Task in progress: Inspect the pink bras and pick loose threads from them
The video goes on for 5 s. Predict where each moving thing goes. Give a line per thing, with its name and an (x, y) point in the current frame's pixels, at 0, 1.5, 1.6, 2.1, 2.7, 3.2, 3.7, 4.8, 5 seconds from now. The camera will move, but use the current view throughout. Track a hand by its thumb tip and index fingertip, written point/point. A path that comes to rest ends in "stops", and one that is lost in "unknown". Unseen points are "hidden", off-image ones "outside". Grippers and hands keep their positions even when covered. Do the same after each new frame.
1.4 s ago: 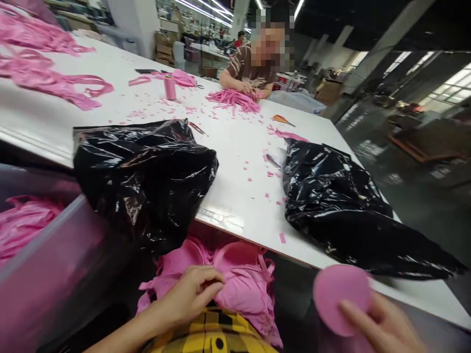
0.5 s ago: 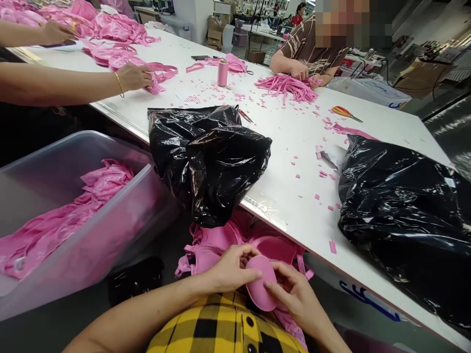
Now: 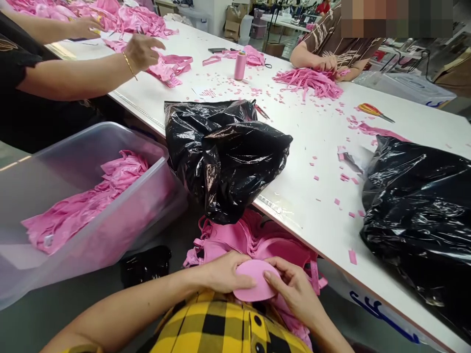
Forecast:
round pink foam pad: (257, 279) (248, 267) (245, 268) (243, 270) (249, 271) (252, 267) (241, 275) (213, 239) hidden
pink bra: (276, 294) (276, 294) (276, 294) (276, 294) (276, 294) (276, 294) (276, 294) (227, 263) (223, 259)
left hand: (255, 285)/(260, 278) (250, 270)/(256, 264) (250, 269)/(255, 265) (246, 267)/(249, 264) (249, 268)/(256, 265) (243, 269)/(252, 271) (235, 273)/(237, 277) (199, 244)/(205, 242) (199, 245)/(208, 240)
right hand: (266, 273)/(256, 262) (257, 271)/(249, 259) (259, 269)/(250, 259) (253, 285)/(242, 276) (255, 273)/(253, 272) (249, 270)/(250, 266) unknown

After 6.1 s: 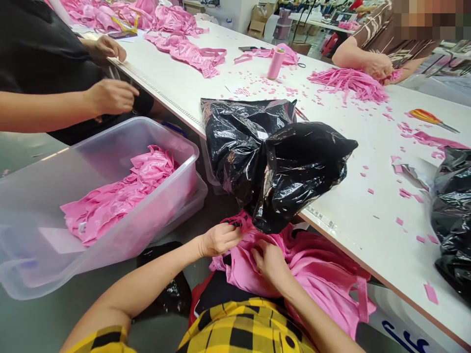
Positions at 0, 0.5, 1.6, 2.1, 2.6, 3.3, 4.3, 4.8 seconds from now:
left hand: (236, 243)/(244, 240) (235, 240)/(242, 237) (245, 250)/(253, 251) (247, 248)/(252, 251) (254, 240)/(258, 242) (249, 239)/(252, 238) (252, 239)/(256, 243) (246, 244)/(255, 242)
right hand: (257, 248)/(252, 252) (252, 240)/(247, 245) (260, 247)/(254, 243) (261, 238)/(256, 237) (266, 246)/(262, 245) (257, 243)/(252, 242) (260, 243)/(257, 245) (257, 248)/(254, 248)

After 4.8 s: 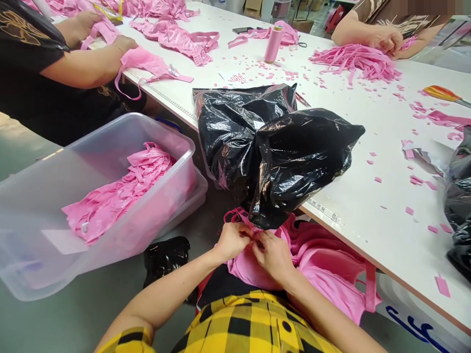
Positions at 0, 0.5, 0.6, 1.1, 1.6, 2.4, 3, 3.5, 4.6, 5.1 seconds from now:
pink bra: (287, 273) (287, 275) (287, 274) (288, 274) (288, 275) (285, 274) (291, 274) (295, 275) (298, 270) (288, 267)
left hand: (246, 238)/(255, 237) (255, 240)/(256, 235) (257, 240)/(255, 233) (249, 232)/(256, 234) (253, 233)/(259, 236) (251, 239)/(251, 239) (256, 237)/(255, 237) (254, 241)/(257, 245) (251, 240)/(258, 238) (259, 236)/(254, 237)
right hand: (257, 242)/(254, 242) (262, 235)/(256, 237) (261, 234)/(255, 237) (263, 230)/(259, 229) (267, 224)/(263, 222) unknown

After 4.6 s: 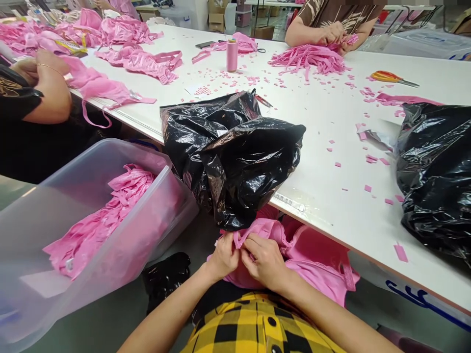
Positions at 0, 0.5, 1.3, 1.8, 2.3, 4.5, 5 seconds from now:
left hand: (235, 246)/(241, 243) (242, 240)/(238, 242) (248, 263)/(254, 233) (245, 271)/(256, 246) (249, 255)/(254, 252) unknown
right hand: (244, 249)/(241, 255) (271, 234)/(267, 225) (274, 228)/(269, 230) (273, 236)/(264, 233) (275, 240)/(269, 239) (288, 251)/(283, 232) (286, 250)/(286, 238)

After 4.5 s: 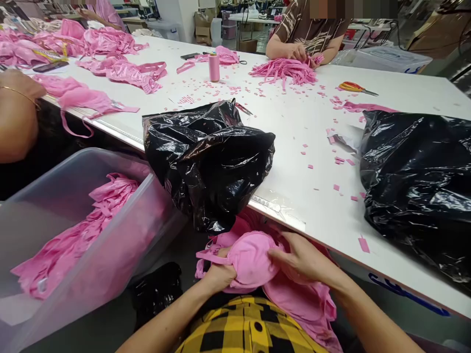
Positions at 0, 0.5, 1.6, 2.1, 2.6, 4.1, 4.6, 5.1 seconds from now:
pink bra: (266, 273) (265, 268) (267, 269) (263, 268) (263, 266) (258, 270) (257, 273) (260, 281)
right hand: (268, 252)/(265, 234) (267, 251)/(268, 239) (268, 253)/(266, 252) (264, 248)/(258, 248) (266, 246)/(256, 239) (252, 253)/(248, 256) (263, 267)/(254, 264) (247, 276)/(243, 280)

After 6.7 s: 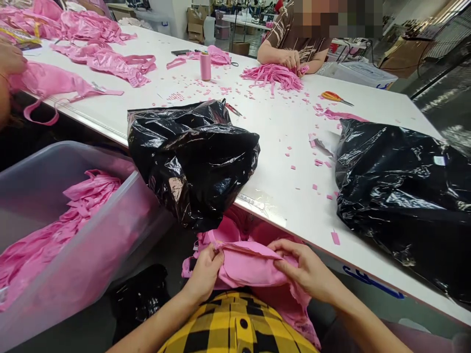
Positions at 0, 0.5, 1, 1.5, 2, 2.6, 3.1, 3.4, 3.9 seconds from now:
left hand: (229, 250)/(231, 247) (236, 273)/(234, 265) (233, 258)/(229, 257) (236, 259)/(233, 258) (236, 258)/(230, 263) (240, 271)/(252, 254) (239, 273)/(251, 252) (236, 272)/(255, 258) (238, 270)/(242, 259)
right hand: (272, 262)/(262, 254) (273, 249)/(266, 245) (272, 261)/(265, 238) (278, 259)/(274, 246) (283, 261)/(277, 255) (274, 260)/(272, 267) (270, 263)/(260, 258) (261, 263)/(254, 267) (266, 249)/(259, 250)

